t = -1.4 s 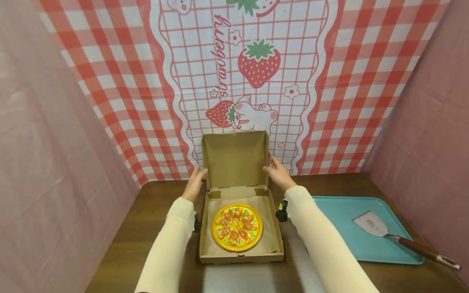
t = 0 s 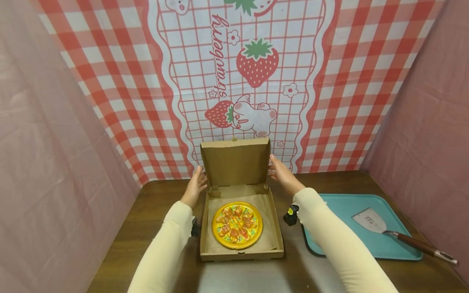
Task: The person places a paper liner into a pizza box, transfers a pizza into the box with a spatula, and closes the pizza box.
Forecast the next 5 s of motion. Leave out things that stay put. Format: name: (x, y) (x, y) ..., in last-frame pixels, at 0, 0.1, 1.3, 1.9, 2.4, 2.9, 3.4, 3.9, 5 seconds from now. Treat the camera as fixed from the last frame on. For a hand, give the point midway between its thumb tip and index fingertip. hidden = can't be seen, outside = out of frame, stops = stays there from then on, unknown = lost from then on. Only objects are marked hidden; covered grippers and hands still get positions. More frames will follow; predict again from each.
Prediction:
cardboard pizza box: (238, 196) (238, 196) (240, 196) (239, 198) (240, 203) (241, 210) (241, 214) (241, 218) (242, 220)
left hand: (206, 166) (206, 166) (207, 149) (203, 155) (202, 166) (202, 177) (205, 185) (206, 193) (210, 216)
right hand: (275, 156) (276, 156) (276, 144) (277, 148) (277, 162) (280, 173) (278, 184) (278, 191) (279, 214)

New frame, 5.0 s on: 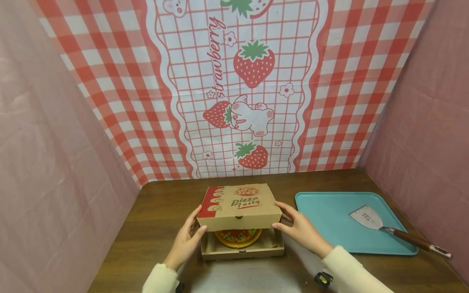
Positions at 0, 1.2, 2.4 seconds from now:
left hand: (209, 214) (212, 231) (215, 233)
right hand: (277, 212) (277, 227) (274, 230)

